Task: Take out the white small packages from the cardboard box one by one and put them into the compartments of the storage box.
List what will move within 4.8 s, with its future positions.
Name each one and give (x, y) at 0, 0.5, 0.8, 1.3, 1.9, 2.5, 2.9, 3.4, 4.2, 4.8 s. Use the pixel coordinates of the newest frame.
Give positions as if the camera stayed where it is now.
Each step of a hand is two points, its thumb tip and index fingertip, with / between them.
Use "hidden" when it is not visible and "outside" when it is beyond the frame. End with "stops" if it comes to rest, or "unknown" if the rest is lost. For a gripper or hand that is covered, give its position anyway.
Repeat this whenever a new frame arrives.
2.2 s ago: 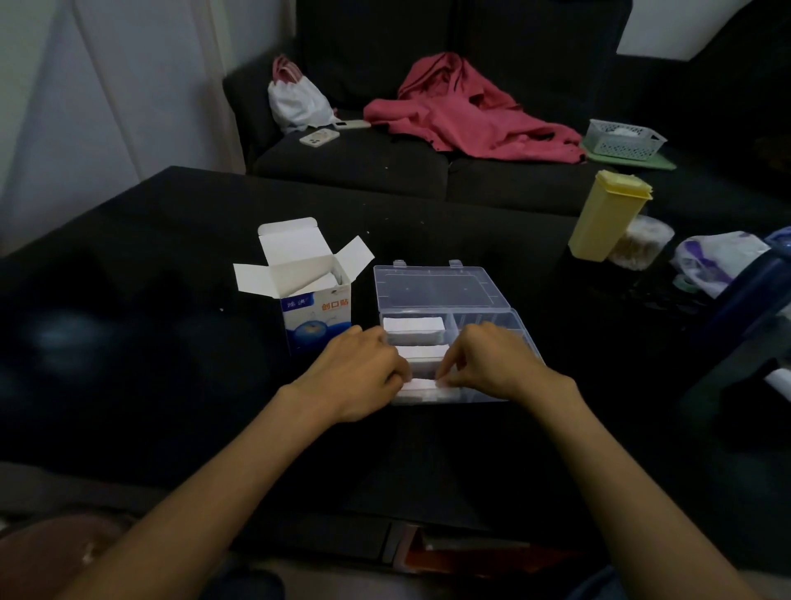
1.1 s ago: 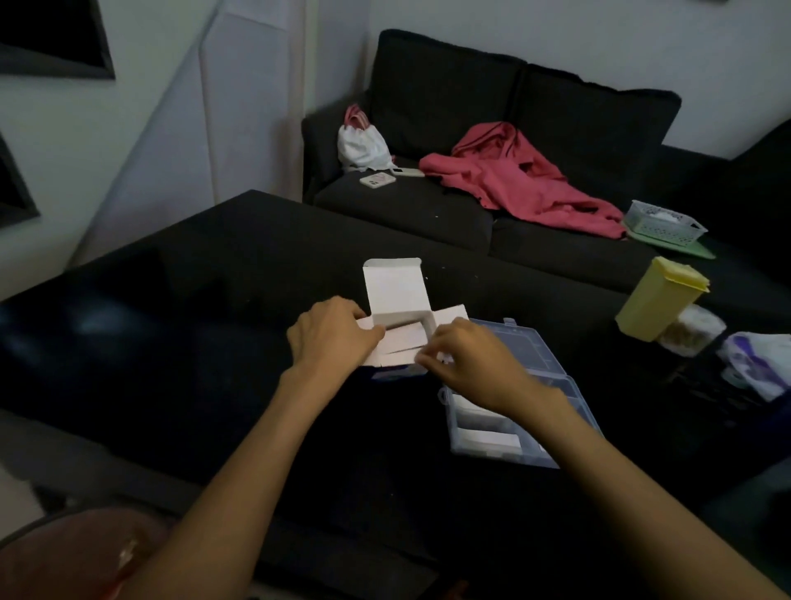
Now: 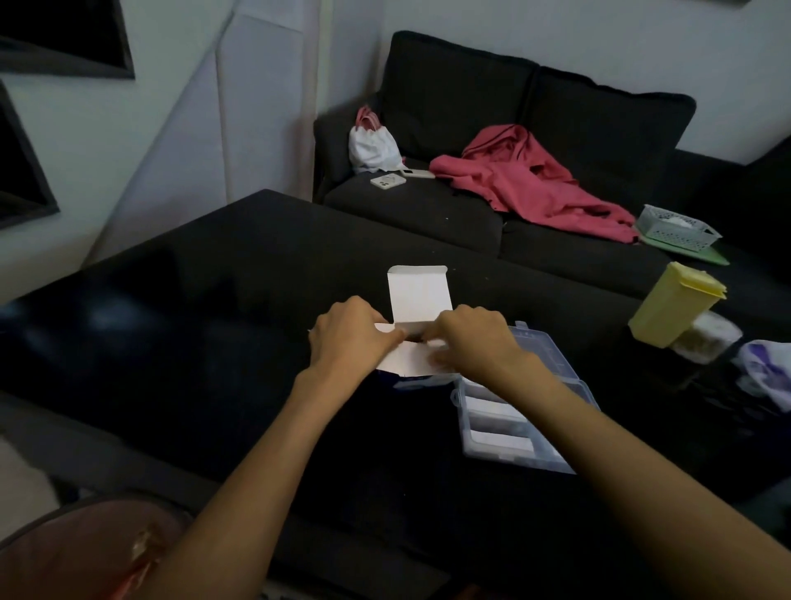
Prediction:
small white packets: hidden hidden hidden (451, 297) (509, 420) (497, 440) (509, 441) stops
left hand: (402, 325)/(386, 318) (405, 321)/(384, 324) (404, 322)/(381, 305) (398, 307)/(365, 260) (495, 412)/(509, 385) (489, 421)/(505, 411) (495, 428)/(503, 417) (494, 424)/(505, 414) (477, 352)/(482, 355) (405, 326)/(380, 314)
right hand: (427, 347)/(423, 332) (425, 358)/(416, 348) (422, 337)/(408, 324) (463, 306)/(456, 282) (522, 417)/(502, 402) (508, 433)/(500, 421) (523, 423)/(520, 416) (512, 427)/(515, 421) (531, 388)/(530, 398) (439, 328)/(432, 324)

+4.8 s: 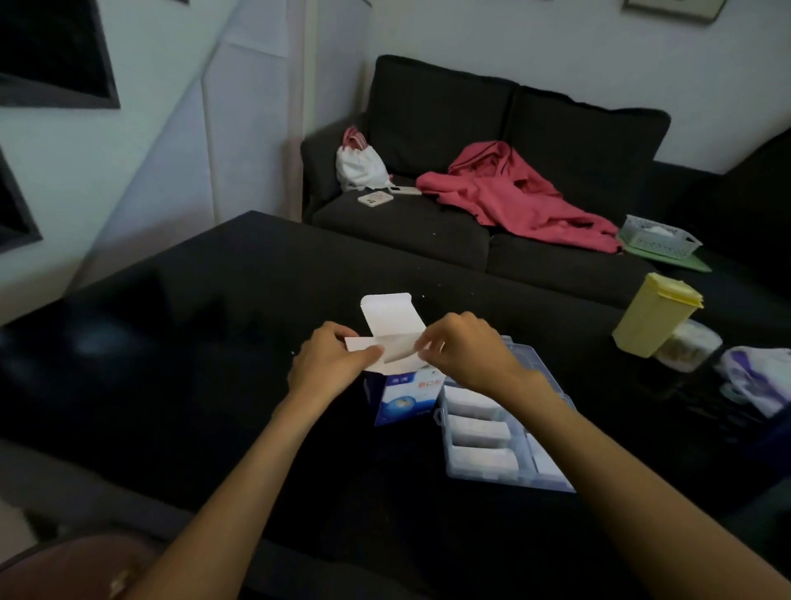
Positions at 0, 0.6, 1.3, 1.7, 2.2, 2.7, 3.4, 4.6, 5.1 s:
blue and white cardboard box: (404, 376) (402, 382) (408, 376) (403, 384) (424, 375) (400, 362) stops
small white packets: hidden hidden hidden (406, 349) (496, 336) (516, 425) (492, 464) stops
left hand: (385, 347)/(360, 334) (397, 385)/(396, 360) (399, 374)/(394, 347) (377, 353)/(368, 325) (435, 373)/(437, 341) (466, 382)/(467, 357) (498, 482)/(498, 433) (493, 483)/(480, 447) (506, 439)/(482, 412)
right hand: (418, 348)/(412, 343) (419, 388)/(405, 363) (416, 382)/(408, 368) (426, 348)/(411, 330) (512, 347)/(504, 322) (525, 421)/(516, 412) (500, 449)/(495, 450) (508, 445)/(508, 439) (516, 414)/(522, 420)

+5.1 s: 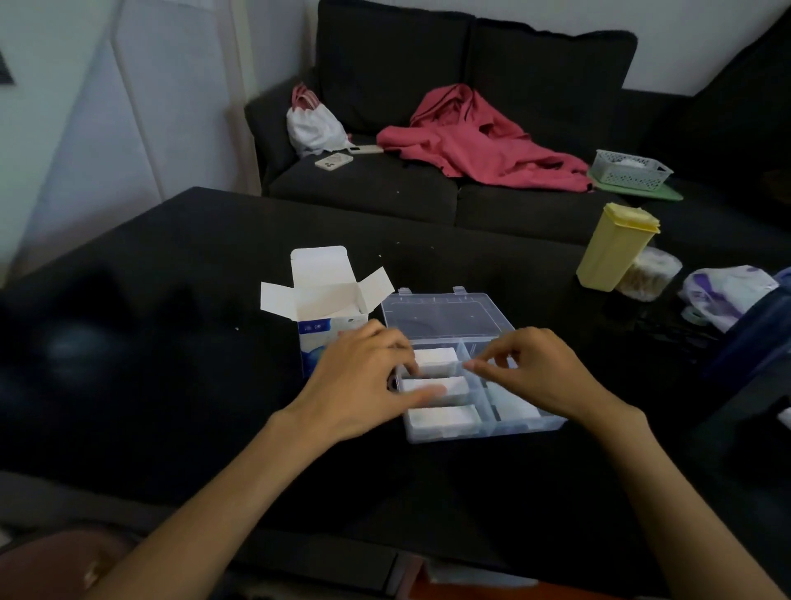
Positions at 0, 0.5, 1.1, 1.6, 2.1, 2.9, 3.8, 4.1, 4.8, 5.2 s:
blue and white cardboard box: (330, 317) (324, 324) (340, 329) (334, 329) (334, 337) (341, 330) stops
small white packets: hidden hidden hidden hidden (339, 320) (383, 296) (517, 342) (493, 351) (488, 358) (487, 359)
left hand: (443, 387)/(424, 364) (295, 305)/(285, 293) (314, 317)/(302, 312) (309, 312)/(295, 310) (304, 306)/(284, 287) (353, 281)/(355, 273) (468, 357)/(472, 332) (469, 337)/(485, 319) (464, 358)/(481, 344) (463, 347)/(480, 338)
right hand: (459, 362)/(468, 367) (344, 289)/(331, 282) (351, 346)/(342, 331) (339, 337)/(339, 325) (336, 324)/(333, 318) (402, 293)/(391, 290) (528, 336)/(514, 324) (502, 337)/(485, 335) (494, 348)/(487, 343) (485, 352)/(483, 346)

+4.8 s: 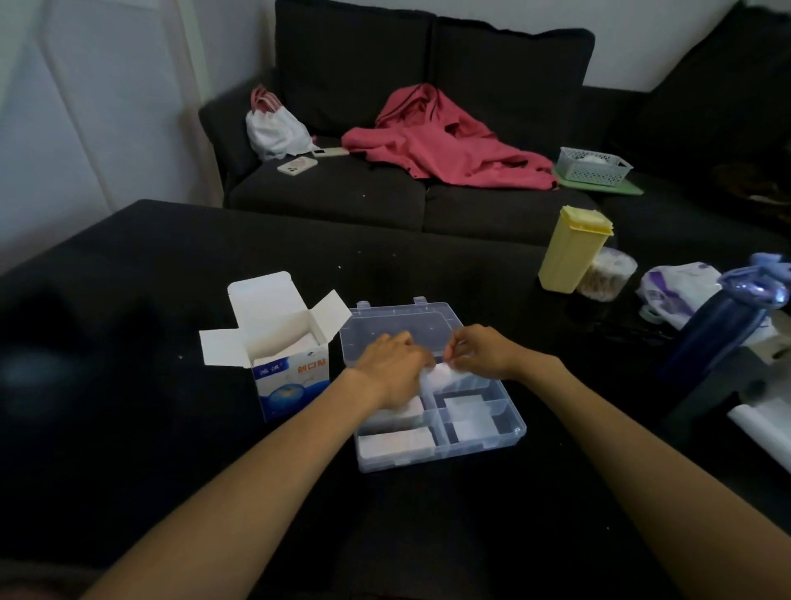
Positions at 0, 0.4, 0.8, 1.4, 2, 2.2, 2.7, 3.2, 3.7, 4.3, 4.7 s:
blue and white cardboard box: (288, 364) (288, 364) (288, 364) (288, 364) (290, 355) (288, 359) (289, 351) (281, 348) (286, 361) (285, 354) (295, 357)
left hand: (419, 376)/(437, 360) (416, 366)/(436, 354) (407, 373)/(428, 364) (418, 361)/(430, 354) (277, 320)/(290, 301) (261, 357)/(254, 331) (256, 376)/(260, 358) (253, 376)/(249, 345) (257, 359)/(245, 339) (250, 357)/(245, 335) (246, 320)/(224, 300)
right hand: (451, 363)/(444, 359) (442, 367)/(439, 363) (440, 344)/(440, 340) (453, 361)/(470, 357) (378, 284)/(375, 285) (286, 317)/(277, 312) (294, 334)/(291, 324) (284, 345)/(287, 343) (291, 374)/(274, 352) (276, 358)/(272, 350) (283, 313)/(282, 303)

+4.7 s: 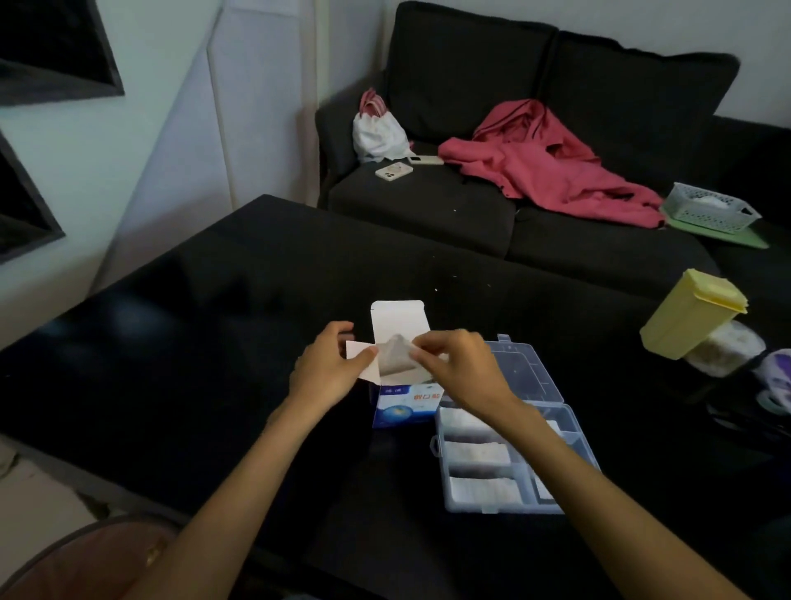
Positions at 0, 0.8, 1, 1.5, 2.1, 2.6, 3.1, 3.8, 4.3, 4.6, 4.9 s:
small white packets: (398, 354) (549, 405) (548, 410) (538, 429) (536, 430) (545, 430) stops
left hand: (373, 346)/(352, 321) (529, 388)/(529, 381) (529, 398)/(527, 391) (518, 411)/(525, 394) (521, 412)/(512, 407) (452, 349)/(458, 341) (387, 362)/(377, 354) (390, 387)/(370, 368) stops
right hand: (410, 349)/(406, 337) (562, 404)/(544, 388) (562, 402)/(548, 395) (543, 414)/(532, 410) (541, 414)/(539, 409) (531, 365)/(525, 358) (436, 362)/(425, 357) (420, 402)/(408, 381) (413, 400)/(407, 382) (412, 396)/(407, 390) (403, 392)/(401, 380)

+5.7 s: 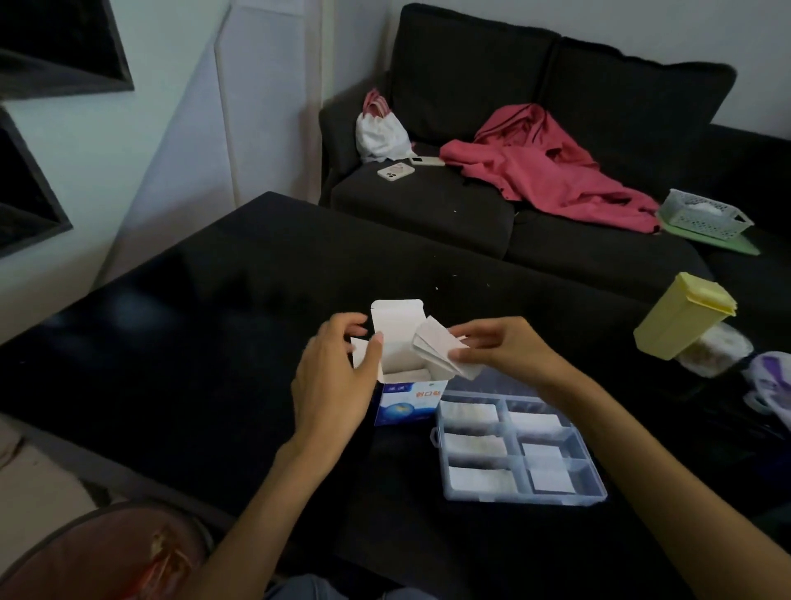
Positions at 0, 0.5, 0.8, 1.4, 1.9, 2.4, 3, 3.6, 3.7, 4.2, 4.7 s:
blue and white cardboard box: (407, 380) (403, 377) (403, 377) (403, 377) (403, 377) (403, 377) (404, 377) (406, 372) (407, 359) (406, 367) (401, 358)
small white packets: (444, 348) (551, 394) (573, 410) (564, 453) (565, 457) (559, 458) (544, 456) (544, 456) (544, 456) (544, 456) hidden
left hand: (381, 333)/(367, 315) (517, 381)/(508, 368) (543, 405)/(534, 392) (526, 429)/(538, 418) (543, 443)/(526, 429) (538, 448)/(518, 440) (376, 340)/(375, 317) (384, 363)/(380, 366) (378, 353)/(377, 349) (383, 360)/(375, 354) (380, 350)/(374, 359)
right hand: (450, 350)/(442, 328) (534, 398)/(519, 380) (566, 404)/(546, 391) (549, 441)/(528, 430) (539, 433)/(539, 429) (543, 436)/(543, 430) (446, 354)/(431, 344) (430, 389)/(420, 379) (429, 390)/(417, 381) (413, 379)/(404, 372) (395, 374)/(397, 369)

